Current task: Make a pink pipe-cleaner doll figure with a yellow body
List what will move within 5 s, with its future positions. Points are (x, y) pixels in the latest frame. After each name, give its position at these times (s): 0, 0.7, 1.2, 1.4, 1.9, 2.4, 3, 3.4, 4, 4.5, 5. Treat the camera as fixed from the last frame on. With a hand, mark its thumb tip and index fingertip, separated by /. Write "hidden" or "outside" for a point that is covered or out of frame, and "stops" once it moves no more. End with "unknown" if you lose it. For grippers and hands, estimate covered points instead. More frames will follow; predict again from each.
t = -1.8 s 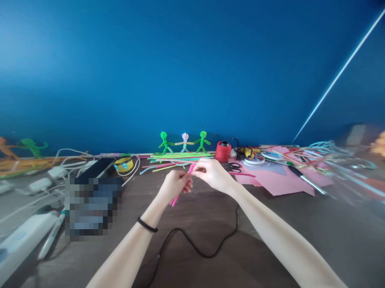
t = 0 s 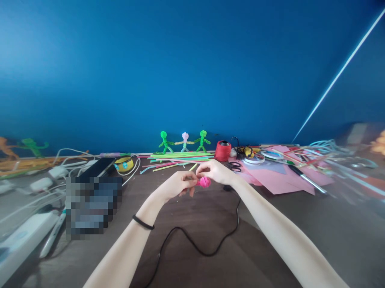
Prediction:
pink pipe-cleaner doll: (196, 183) (192, 174) (183, 172) (182, 172) (185, 174) (193, 177) (189, 172) (181, 169) (191, 169) (193, 185) (188, 173)
left hand: (200, 182)/(197, 186) (193, 176)/(194, 184) (188, 167)/(188, 169) (187, 164)/(187, 167) (191, 169)/(189, 172) (195, 179)/(193, 176) (190, 176)/(189, 170) (184, 166)/(182, 162) (190, 170)/(182, 167) (189, 185)/(189, 180) (187, 175)/(186, 183)
right hand: (197, 176)/(194, 177) (195, 172)/(196, 175) (190, 175)/(187, 175) (191, 173)/(188, 173) (193, 172)/(193, 173) (199, 173)/(196, 174) (191, 171)/(191, 175) (187, 173)/(187, 175) (193, 175)/(193, 175) (192, 176)/(193, 178) (190, 173)/(192, 177)

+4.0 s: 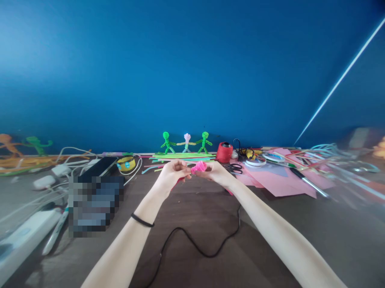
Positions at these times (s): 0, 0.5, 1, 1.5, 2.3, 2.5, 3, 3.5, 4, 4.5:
pink pipe-cleaner doll: (194, 170) (195, 185) (191, 174) (188, 171) (196, 187) (192, 179) (186, 172) (194, 186) (190, 178) (186, 172)
left hand: (193, 170)/(185, 167) (192, 186)/(191, 180) (190, 176)/(189, 183) (190, 169)/(190, 172) (196, 189)/(194, 194) (192, 185)/(192, 189) (190, 171)/(188, 172) (195, 187)/(193, 191) (189, 181)/(189, 185) (189, 172)/(186, 174)

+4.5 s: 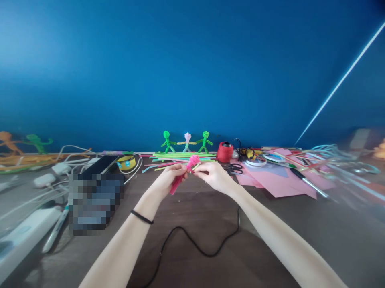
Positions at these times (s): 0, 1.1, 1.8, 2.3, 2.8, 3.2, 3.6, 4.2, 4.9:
pink pipe-cleaner doll: (186, 171) (183, 175) (190, 191) (184, 173) (191, 190) (187, 184) (186, 174) (193, 191) (186, 174)
left hand: (189, 171)/(186, 173) (186, 173)/(186, 174) (193, 191)/(192, 195) (187, 170)/(186, 172) (195, 191)/(194, 195) (191, 182)/(192, 186) (189, 172)/(187, 174) (195, 192)/(194, 196) (189, 171)/(189, 174)
right hand: (195, 173)/(191, 177) (196, 176)/(191, 176) (197, 180)/(199, 182) (198, 174)/(194, 177) (200, 180)/(201, 181) (197, 176)/(196, 180) (196, 177)/(193, 179) (198, 184)/(200, 183) (196, 174)/(194, 177)

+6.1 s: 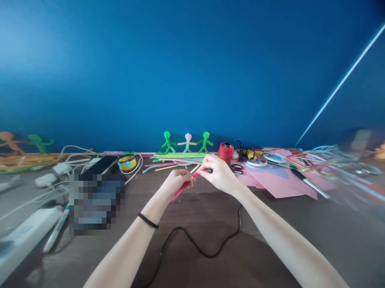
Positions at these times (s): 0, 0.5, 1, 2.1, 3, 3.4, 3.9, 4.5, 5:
pink pipe-cleaner doll: (189, 181) (191, 170) (193, 169) (196, 181) (195, 173) (195, 174) (194, 176) (192, 182) (192, 182)
left hand: (194, 178)/(194, 181) (194, 166)/(192, 170) (195, 166)/(196, 169) (202, 182)/(196, 185) (198, 168)/(199, 173) (198, 168)/(199, 174) (198, 171)/(197, 176) (195, 178)/(194, 180) (195, 178)/(194, 179)
right hand: (199, 171)/(200, 176) (201, 163)/(203, 169) (199, 161)/(201, 162) (203, 172)/(200, 173) unknown

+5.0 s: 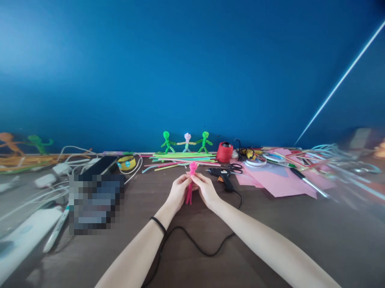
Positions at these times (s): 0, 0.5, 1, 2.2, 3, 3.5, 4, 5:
pink pipe-cleaner doll: (191, 182) (193, 183) (193, 185) (192, 185) (192, 184) (190, 182) (183, 179) (177, 178)
left hand: (194, 178)/(194, 179) (197, 179)/(195, 182) (197, 180)/(193, 184) (196, 180)/(193, 185) (195, 179)/(195, 182) (192, 178)/(194, 179) (183, 175)/(185, 175) (179, 174)/(182, 173)
right hand: (192, 177)/(188, 174) (196, 173)/(190, 174) (196, 174)/(190, 175) (196, 174)/(191, 177) (194, 176)/(189, 172) (192, 178)/(189, 174) (196, 173)/(196, 167) (198, 162)/(195, 163)

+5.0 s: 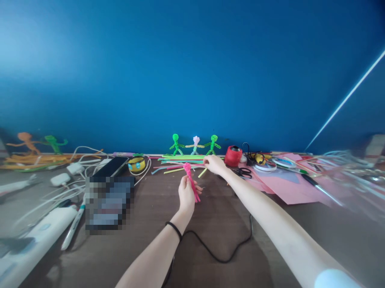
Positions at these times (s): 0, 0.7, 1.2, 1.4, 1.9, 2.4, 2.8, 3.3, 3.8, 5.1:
pink pipe-cleaner doll: (191, 181) (192, 180) (192, 180) (192, 179) (199, 185) (209, 190) stops
long pink pipe cleaner: hidden (188, 163) (187, 161) (187, 160) (191, 150) (198, 140) (198, 167) (198, 167) (189, 171) (189, 168)
left hand: (190, 177)/(193, 176) (191, 176)/(193, 176) (190, 176)/(194, 175) (190, 177)/(193, 175) (198, 180)/(196, 174) (201, 183)/(206, 185) (202, 172)/(203, 172) (197, 172)/(198, 174) (191, 172)/(191, 176) (189, 172)/(192, 173)
right hand: (208, 164)/(204, 165) (209, 160)/(206, 161) (207, 162)/(204, 158) (207, 162)/(204, 162) (210, 148)/(205, 147) (219, 147)/(216, 147) (215, 165)/(213, 166) (224, 161)/(218, 161) (223, 167)/(219, 168) (249, 175)/(244, 170)

